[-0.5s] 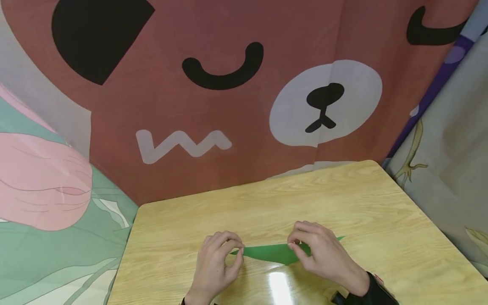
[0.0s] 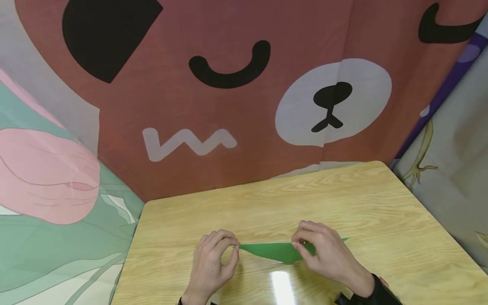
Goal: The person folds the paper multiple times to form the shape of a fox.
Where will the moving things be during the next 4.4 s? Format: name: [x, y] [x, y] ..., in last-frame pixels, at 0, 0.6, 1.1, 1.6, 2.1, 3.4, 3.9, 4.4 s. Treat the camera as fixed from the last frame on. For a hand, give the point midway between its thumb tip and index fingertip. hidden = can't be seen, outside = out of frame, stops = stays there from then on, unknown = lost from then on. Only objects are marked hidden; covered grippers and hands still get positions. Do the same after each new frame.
green origami paper: [286, 252] [291, 248] [288, 253] [285, 254] [285, 257] [275, 252] [267, 249] [270, 249]
left hand: [240, 248] [231, 241] [288, 245] [286, 248] [287, 250] [272, 247] [263, 244] [266, 244]
right hand: [294, 248] [298, 246] [292, 250] [289, 252] [291, 253] [296, 249] [314, 243] [317, 233]

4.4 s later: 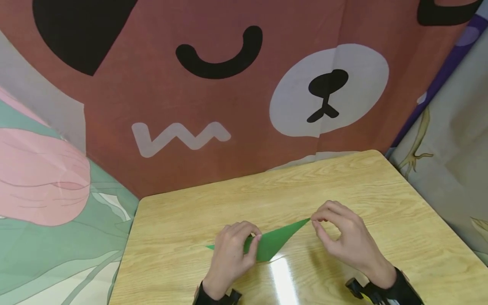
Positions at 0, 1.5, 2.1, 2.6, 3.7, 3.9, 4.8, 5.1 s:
green origami paper: [266, 244] [278, 253] [273, 252] [273, 252] [273, 245] [273, 245] [272, 253] [273, 254]
left hand: [263, 238] [271, 258] [267, 255] [266, 256] [261, 255] stops
right hand: [313, 226] [281, 238] [281, 276] [285, 268] [284, 247] [284, 243] [279, 263] [281, 272]

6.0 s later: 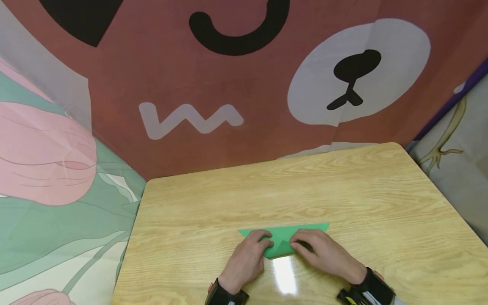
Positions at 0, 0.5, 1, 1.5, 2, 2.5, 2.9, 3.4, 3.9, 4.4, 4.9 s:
left hand: [268, 249] [268, 246] [267, 243] [282, 247] [283, 248] [283, 248] [283, 249] stops
right hand: [292, 248] [292, 236] [291, 235] [293, 235] [290, 234] [288, 232] [288, 233] [287, 232] [296, 222] [289, 251] [288, 255]

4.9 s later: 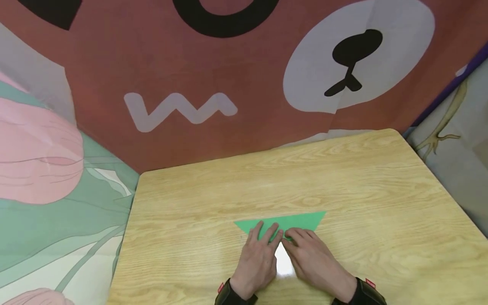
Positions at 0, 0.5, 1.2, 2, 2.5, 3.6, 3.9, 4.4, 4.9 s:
left hand: [280, 242] [282, 248] [282, 250] [271, 253] [266, 255] [259, 254] [271, 245] [283, 247] [284, 248]
right hand: [286, 246] [285, 247] [283, 233] [284, 233] [283, 233] [283, 233] [284, 233] [282, 236] [285, 247]

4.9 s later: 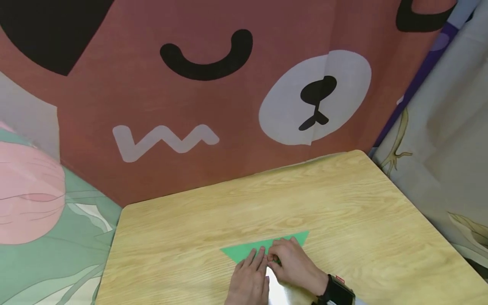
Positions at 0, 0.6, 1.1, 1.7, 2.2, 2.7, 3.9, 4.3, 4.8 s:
right hand: [270, 267] [273, 264] [276, 264] [278, 263] [286, 261] [288, 259] [298, 258] [299, 258] [304, 258]

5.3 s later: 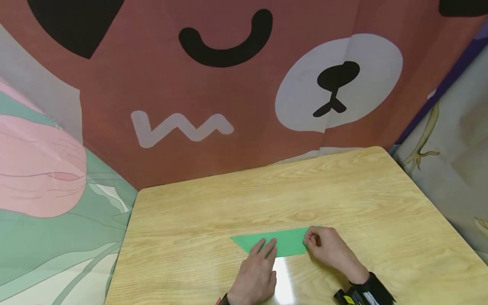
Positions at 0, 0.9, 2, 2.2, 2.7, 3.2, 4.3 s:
right hand: [308, 244] [295, 238] [302, 240] [297, 243] [291, 254] [287, 261] [286, 262]

